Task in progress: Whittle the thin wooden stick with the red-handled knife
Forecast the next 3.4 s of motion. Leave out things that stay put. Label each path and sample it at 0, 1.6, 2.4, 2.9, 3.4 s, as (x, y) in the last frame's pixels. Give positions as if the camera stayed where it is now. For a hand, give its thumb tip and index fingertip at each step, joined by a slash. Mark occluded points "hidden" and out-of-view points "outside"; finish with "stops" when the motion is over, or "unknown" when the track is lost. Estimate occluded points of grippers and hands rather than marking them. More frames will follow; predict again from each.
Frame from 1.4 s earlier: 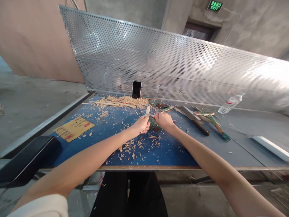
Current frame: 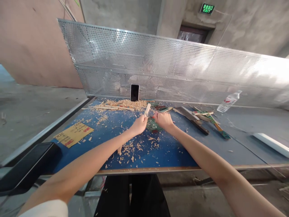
red-handled knife: (154, 116) (149, 117) (149, 112) stops
right hand: (156, 113)/(158, 118) (151, 114)/(151, 116) (150, 110)/(152, 116) stops

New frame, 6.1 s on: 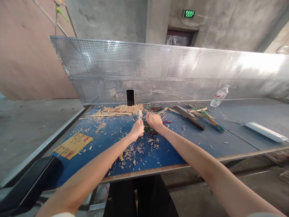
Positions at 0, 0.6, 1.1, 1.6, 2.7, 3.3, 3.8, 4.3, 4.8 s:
thin wooden stick: hidden (140, 114) (141, 114) (141, 114) (140, 118) (132, 126) (132, 125) (132, 124) (137, 117)
red-handled knife: (147, 117) (150, 115) (147, 118) hidden (156, 113) (145, 125) (142, 127) (142, 129) (147, 121)

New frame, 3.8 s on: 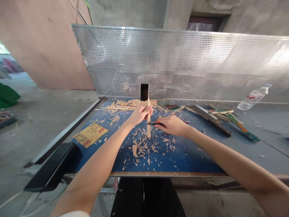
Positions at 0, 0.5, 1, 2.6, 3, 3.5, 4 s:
thin wooden stick: (149, 121) (150, 120) (156, 113) (152, 111) (152, 113) stops
red-handled knife: (158, 124) (158, 126) (164, 118) (157, 118) stops
left hand: (153, 106)/(151, 116) (155, 99)/(154, 110) (171, 89)/(161, 102) (159, 87)/(155, 98) (159, 87)/(154, 99) (165, 90)/(159, 102) (162, 89)/(156, 101)
right hand: (156, 126)/(159, 127) (156, 128)/(159, 130) (161, 121)/(164, 124) (154, 119)/(159, 125) stops

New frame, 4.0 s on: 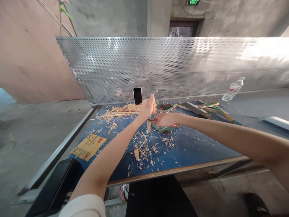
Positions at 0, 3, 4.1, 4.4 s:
left hand: (154, 93)/(151, 105) (147, 92)/(144, 102) (146, 91)/(145, 102) (150, 92)/(149, 103)

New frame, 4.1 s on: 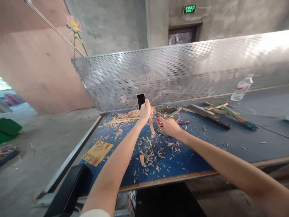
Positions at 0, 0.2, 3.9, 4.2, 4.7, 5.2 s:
right hand: (159, 123)/(158, 121) (158, 127)/(154, 123) (160, 130)/(155, 127) stops

